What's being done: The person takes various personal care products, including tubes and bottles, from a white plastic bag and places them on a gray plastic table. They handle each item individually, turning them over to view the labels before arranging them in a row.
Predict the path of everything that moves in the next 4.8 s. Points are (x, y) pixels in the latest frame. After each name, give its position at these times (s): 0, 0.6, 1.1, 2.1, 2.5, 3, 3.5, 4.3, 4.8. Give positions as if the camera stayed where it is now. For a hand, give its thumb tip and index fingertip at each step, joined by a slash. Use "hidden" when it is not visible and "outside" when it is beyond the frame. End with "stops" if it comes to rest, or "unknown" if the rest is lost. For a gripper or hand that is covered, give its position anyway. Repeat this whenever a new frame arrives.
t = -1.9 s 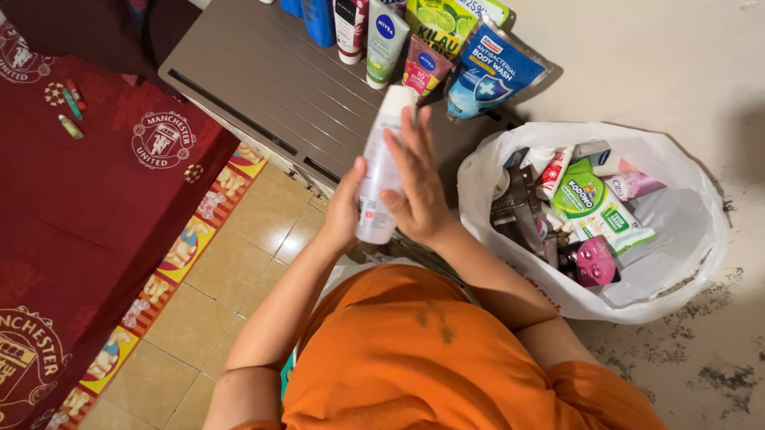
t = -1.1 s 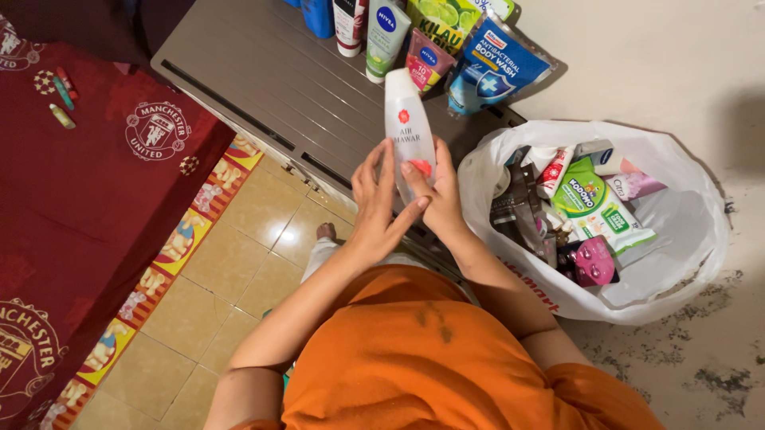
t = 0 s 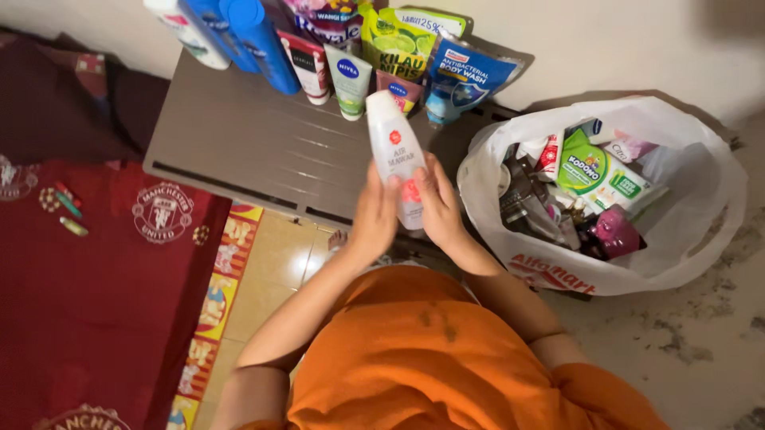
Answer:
white Air Mawar rose water bottle: (398, 159) (371, 180) (330, 162) (300, 143) (305, 168) (320, 151) (308, 157) (331, 128) (360, 126)
left hand: (393, 178)/(391, 153) (369, 211)/(369, 186) (313, 162)/(340, 160) (262, 153)/(302, 145) (308, 181)/(320, 168) (316, 166)/(323, 152) (321, 133)/(311, 107) (348, 187)/(339, 132) (371, 219)/(371, 156)
right hand: (420, 173)/(408, 155) (375, 134)/(380, 110) (335, 135)/(328, 97) (260, 188)/(252, 141) (326, 109)/(335, 67) (327, 147)/(355, 110) (299, 199)/(325, 160) (360, 165)/(350, 153) (387, 160)/(372, 143)

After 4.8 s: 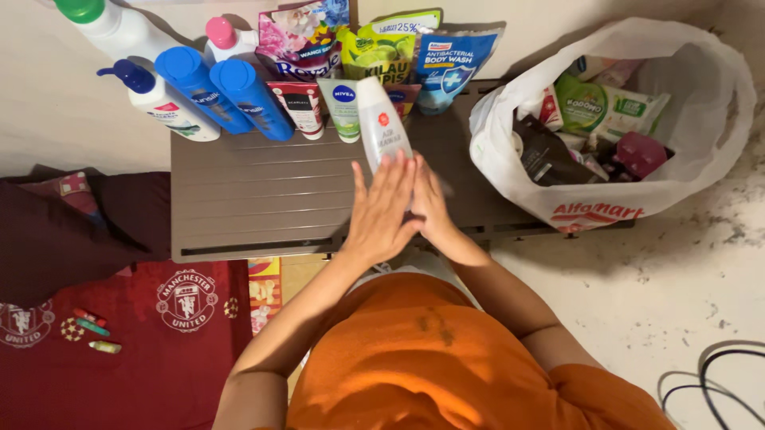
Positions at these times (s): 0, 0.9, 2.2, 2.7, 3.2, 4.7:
white Air Mawar rose water bottle: (387, 140) (426, 178) (448, 142) (427, 169) (438, 136) (426, 113)
left hand: (427, 222)/(408, 164) (398, 140)/(393, 115) (474, 147)/(468, 103) (393, 118)/(395, 117) (459, 191)/(441, 168) (397, 177)/(381, 151)
right hand: (423, 162)/(399, 153) (460, 179)/(434, 189) (491, 148)/(457, 142) (451, 177)/(439, 171) (458, 155)/(449, 147) (421, 132)/(436, 102)

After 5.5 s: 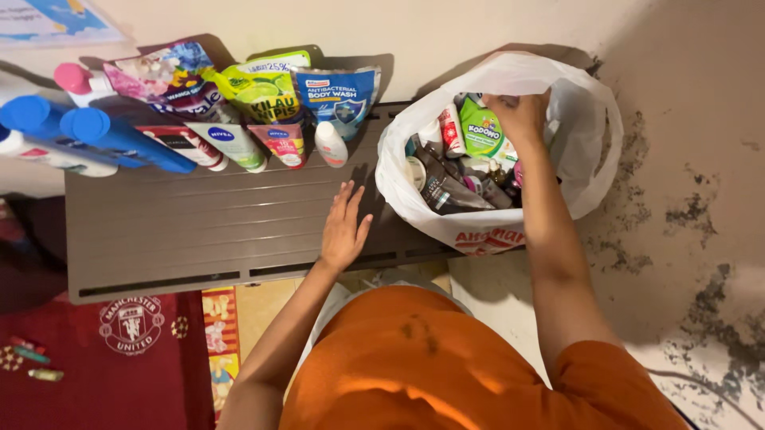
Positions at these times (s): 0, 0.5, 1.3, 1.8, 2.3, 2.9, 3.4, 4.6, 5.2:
pink Citra lotion bottle: (473, 98) (478, 85) (393, 183) (317, 255) (207, 233) (244, 248) (265, 243) (241, 245) (272, 260)
left hand: (370, 216)/(359, 187) (380, 216)/(367, 192) (362, 205)/(371, 175) (336, 259)/(334, 230) (217, 253)/(234, 222) (283, 251)/(274, 225) (288, 250)/(280, 225) (262, 235)/(278, 227) (335, 269)/(301, 229)
right hand: (486, 100)/(501, 89) (488, 101)/(489, 86) (388, 174)/(383, 143) (327, 160)/(312, 151) (258, 309)/(245, 260) (276, 223)/(289, 172) (277, 214)/(281, 180) (277, 250)/(282, 202) (304, 180)/(288, 161)

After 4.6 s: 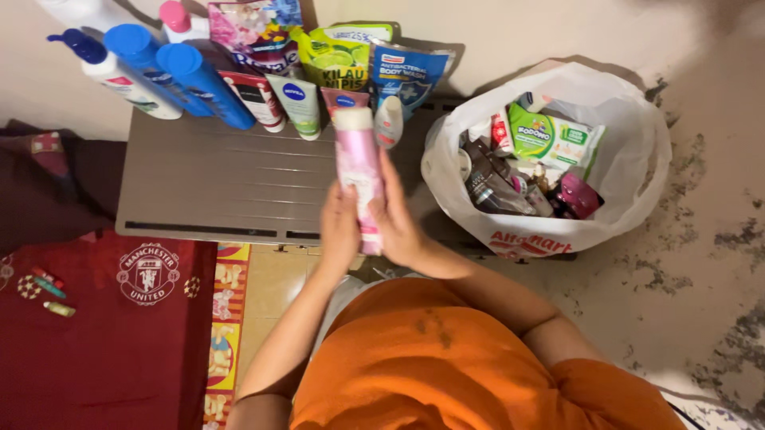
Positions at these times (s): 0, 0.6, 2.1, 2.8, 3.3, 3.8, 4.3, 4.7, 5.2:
pink Citra lotion bottle: (360, 179) (401, 191) (295, 172) (343, 168) (349, 207) (355, 206) (381, 158) (366, 189) (362, 181)
left hand: (348, 186)/(361, 183) (413, 230)/(384, 188) (273, 197)/(320, 174) (398, 212)/(373, 156) (317, 157)/(306, 145) (303, 172)/(294, 140) (414, 253)/(416, 230) (369, 189)/(362, 150) (355, 170)/(315, 133)
right hand: (367, 201)/(381, 155) (421, 131)/(401, 114) (344, 266)/(329, 226) (390, 186)/(359, 180) (391, 191)/(344, 207) (395, 187)/(349, 205) (430, 158)/(379, 168) (421, 179)/(370, 190) (394, 188)/(369, 174)

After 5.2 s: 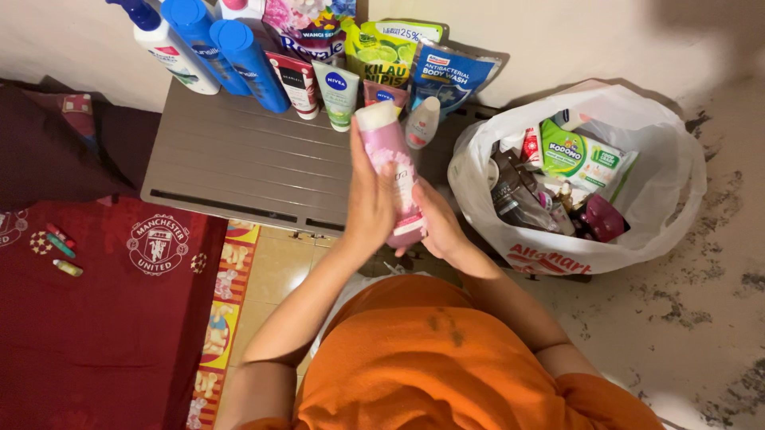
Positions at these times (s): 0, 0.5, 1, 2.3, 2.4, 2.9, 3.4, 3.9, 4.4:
pink Citra lotion bottle: (391, 174) (441, 119) (355, 163) (283, 160) (291, 167) (261, 162) (223, 138) (253, 158) (266, 166)
left hand: (387, 163)/(352, 121) (413, 237)/(406, 193) (335, 184)/(377, 176) (239, 174)/(308, 173) (250, 178)/(314, 184) (239, 173)/(292, 192) (187, 157)/(247, 158) (218, 174)/(278, 174) (223, 187)/(276, 165)
right hand: (421, 186)/(396, 169) (463, 146)/(444, 139) (410, 187)/(408, 194) (336, 140)/(321, 107) (315, 123)/(316, 80) (247, 176)/(251, 120) (299, 212)/(287, 204) (250, 191)/(256, 131) (288, 161)/(273, 148)

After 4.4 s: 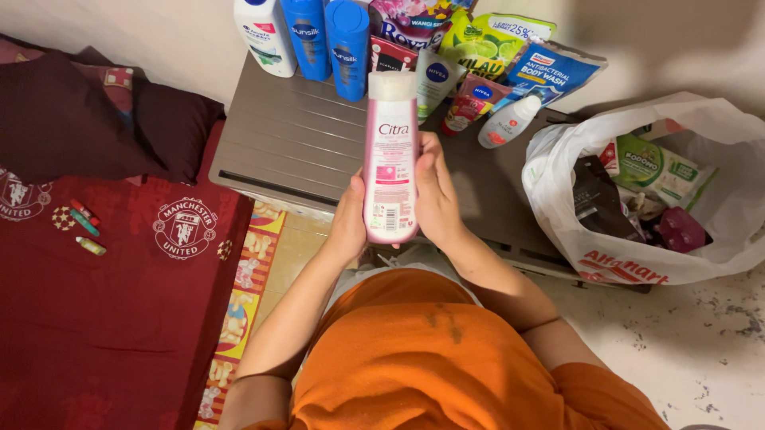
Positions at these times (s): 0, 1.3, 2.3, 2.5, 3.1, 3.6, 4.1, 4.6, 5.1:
pink Citra lotion bottle: (391, 159) (393, 158) (394, 167) (402, 181) (376, 167) (416, 184) (390, 180) (367, 167) (327, 153)
left hand: (351, 178)/(390, 159) (348, 171)/(405, 178) (351, 185)/(400, 192) (359, 185)/(410, 197) (391, 203)/(371, 174) (414, 238)/(401, 189) (399, 205)/(383, 178) (355, 182)/(366, 177) (308, 165)/(330, 167)
right hand: (423, 156)/(400, 141) (419, 174)/(420, 148) (376, 247)/(362, 227) (399, 207)/(380, 179) (430, 173)/(444, 161) (412, 160)/(438, 120) (455, 121)/(438, 138) (351, 206)/(362, 149) (384, 181)/(384, 150)

